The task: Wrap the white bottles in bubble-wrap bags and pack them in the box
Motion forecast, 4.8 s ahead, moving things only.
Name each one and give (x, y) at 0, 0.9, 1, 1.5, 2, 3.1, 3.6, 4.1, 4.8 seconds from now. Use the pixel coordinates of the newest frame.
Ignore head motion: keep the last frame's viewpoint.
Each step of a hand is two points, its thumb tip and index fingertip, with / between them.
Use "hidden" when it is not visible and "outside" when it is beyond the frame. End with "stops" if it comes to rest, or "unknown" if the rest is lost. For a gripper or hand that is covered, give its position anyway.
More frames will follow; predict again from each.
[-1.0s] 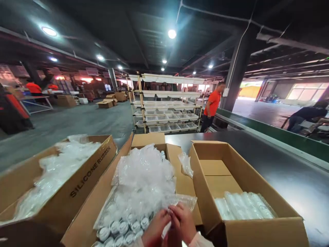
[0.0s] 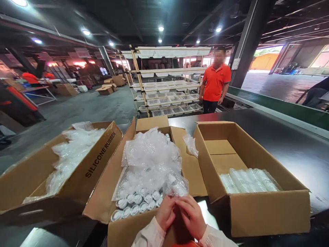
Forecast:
clear bubble-wrap bag: (176, 187) (171, 199) (170, 203) (176, 185) (174, 185) (228, 167) (227, 182) stops
white bottle: (175, 191) (173, 193) (174, 197) (178, 180) (174, 186) (227, 166) (227, 182) stops
clear bubble-wrap bag: hidden hidden hidden hidden hidden hidden (168, 174) (169, 173) (178, 186)
right hand: (182, 205)/(175, 201) (177, 207)/(172, 180) (179, 210)/(172, 191) (190, 177)/(185, 173) (185, 188)/(185, 180) (227, 171)/(230, 174) (218, 168)/(221, 169) (178, 169)/(177, 173) (192, 184)/(188, 186)

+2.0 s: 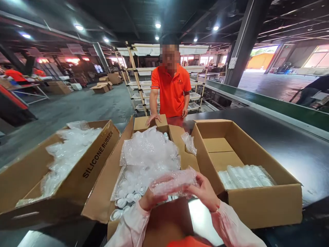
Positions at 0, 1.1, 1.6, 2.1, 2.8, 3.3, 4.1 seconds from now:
clear bubble-wrap bag: (174, 183) (226, 164) (225, 178) stops
white bottle: (174, 184) (225, 163) (225, 178) stops
clear bubble-wrap bag: hidden hidden (167, 173) (168, 171) (177, 184) (186, 175) (181, 178)
right hand: (185, 186)/(184, 178) (225, 169)/(228, 171) (216, 166)/(219, 166) (177, 167)/(176, 172) (191, 181)/(188, 183) (182, 174)/(183, 180) (183, 183)/(179, 184)

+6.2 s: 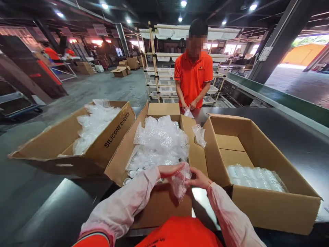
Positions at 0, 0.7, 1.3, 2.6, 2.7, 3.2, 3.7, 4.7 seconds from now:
clear bubble-wrap bag: (180, 181) (182, 162) (188, 174) (230, 170) (231, 176) hidden hidden hidden
white bottle: (182, 174) (183, 175) (187, 175) (230, 169) (231, 176) hidden hidden hidden
clear bubble-wrap bag: hidden hidden hidden hidden hidden (169, 149) (178, 153) (187, 172)
left hand: (187, 164)/(187, 175) (180, 172)/(182, 167) (180, 181)/(182, 175) (167, 166)/(167, 164) (168, 167)/(169, 161) (158, 141)/(156, 141) (145, 126)/(140, 125) (158, 152)/(158, 149)
right hand: (186, 183)/(184, 171) (188, 179)/(188, 163) (194, 172)/(191, 170) (226, 163)/(228, 160) (222, 158)/(224, 153) (173, 164)/(175, 159) (182, 147)/(183, 149) (186, 174)/(188, 176)

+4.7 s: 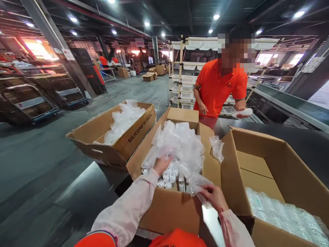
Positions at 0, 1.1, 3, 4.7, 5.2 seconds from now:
clear bubble-wrap bag: (199, 187) (205, 181) (192, 192) (244, 188) (235, 178)
white bottle: hidden (192, 178) (200, 205) (244, 188) (235, 178)
left hand: (173, 158)/(173, 155) (188, 181)/(192, 175) unknown
right hand: (199, 189)/(201, 192) (205, 187)/(203, 186) (207, 205)/(202, 198) (244, 188)/(241, 182) (233, 173)/(236, 178)

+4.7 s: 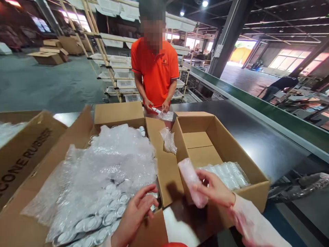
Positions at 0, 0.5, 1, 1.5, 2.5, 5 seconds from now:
clear bubble-wrap bag: (192, 182) (189, 159) (188, 163) hidden hidden hidden
white bottle: (192, 182) (189, 159) (188, 163) hidden hidden hidden
clear bubble-wrap bag: hidden hidden hidden hidden (153, 170) (144, 192)
right hand: (192, 184)/(189, 175) (187, 155)/(190, 158) (185, 157)/(188, 161) (163, 158)/(162, 155) (166, 172)/(163, 166) (137, 228)/(123, 229)

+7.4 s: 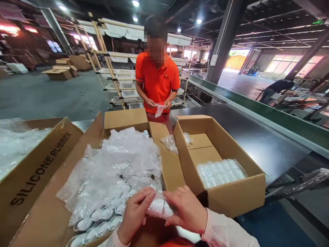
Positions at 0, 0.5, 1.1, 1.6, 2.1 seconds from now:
clear bubble-wrap bag: hidden hidden (147, 168) (143, 182) (157, 184)

